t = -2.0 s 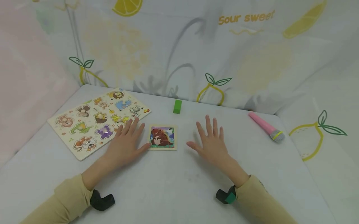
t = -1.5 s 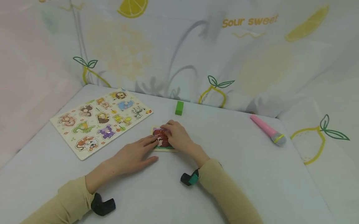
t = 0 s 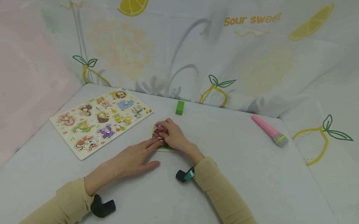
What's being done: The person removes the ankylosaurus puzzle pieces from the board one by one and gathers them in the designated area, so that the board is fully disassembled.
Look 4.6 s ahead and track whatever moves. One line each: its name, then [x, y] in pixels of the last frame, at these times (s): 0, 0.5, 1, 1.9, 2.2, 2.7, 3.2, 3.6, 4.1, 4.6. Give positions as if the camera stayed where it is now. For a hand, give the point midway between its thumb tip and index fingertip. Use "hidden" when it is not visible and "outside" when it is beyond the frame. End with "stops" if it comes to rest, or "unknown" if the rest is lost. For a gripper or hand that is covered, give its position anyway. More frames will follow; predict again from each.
red and lilac corner puzzle piece: [159, 129] [182, 127] [191, 131] stops
right hand: [154, 129] [177, 124] [187, 128] [189, 130] [188, 130] [178, 123] [163, 130] stops

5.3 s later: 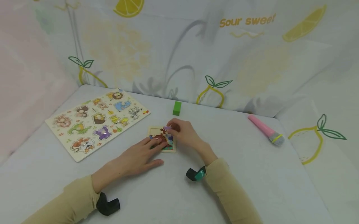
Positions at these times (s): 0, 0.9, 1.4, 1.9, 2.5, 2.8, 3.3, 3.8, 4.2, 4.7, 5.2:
lilac and brown edge puzzle piece: [166, 129] [199, 131] stops
right hand: [164, 130] [198, 130] [198, 131] [199, 129] [198, 133] [199, 132] [184, 127] [167, 133] stops

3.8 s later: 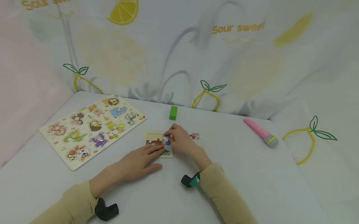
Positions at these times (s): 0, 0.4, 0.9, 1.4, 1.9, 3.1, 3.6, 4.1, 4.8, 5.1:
white and green corner puzzle piece: [166, 138] [167, 138] [166, 138] [166, 138] [167, 137] [206, 131] [208, 136] stops
right hand: [163, 137] [162, 138] [162, 139] [162, 138] [163, 138] [202, 128] [206, 134] stops

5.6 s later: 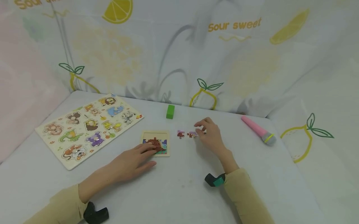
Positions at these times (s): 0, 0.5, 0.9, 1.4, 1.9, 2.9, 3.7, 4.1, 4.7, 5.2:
blue and brown edge puzzle piece: [146, 141] [146, 141] [146, 143] [146, 142] [146, 141] [168, 134] [181, 143] stops
left hand: [153, 157] [144, 159] [144, 160] [143, 160] [143, 160] [150, 160] unknown
right hand: [193, 129] [144, 140] [144, 143] [143, 141] [142, 141] [164, 134] [179, 142] stops

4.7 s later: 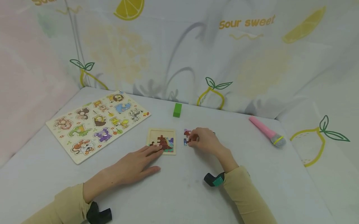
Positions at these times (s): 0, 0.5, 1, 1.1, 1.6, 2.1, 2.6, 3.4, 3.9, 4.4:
dark red-brown puzzle piece: [162, 141] [162, 141] [162, 141] [162, 141] [162, 140] [163, 139] [164, 137] [180, 128] [204, 139] [201, 143]
left hand: [158, 160] [158, 160] [158, 160] [158, 159] [159, 159] [158, 160] [158, 160] [162, 159] [165, 161] [165, 161]
right hand: [186, 143] [186, 142] [165, 135] [162, 136] [160, 138] [159, 139] [159, 138] [177, 128] [202, 136] [198, 140]

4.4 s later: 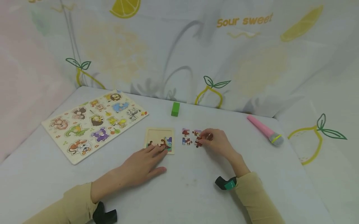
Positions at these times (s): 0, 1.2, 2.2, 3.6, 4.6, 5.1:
right hand: [197, 140] [199, 143] [174, 138] [164, 142] stops

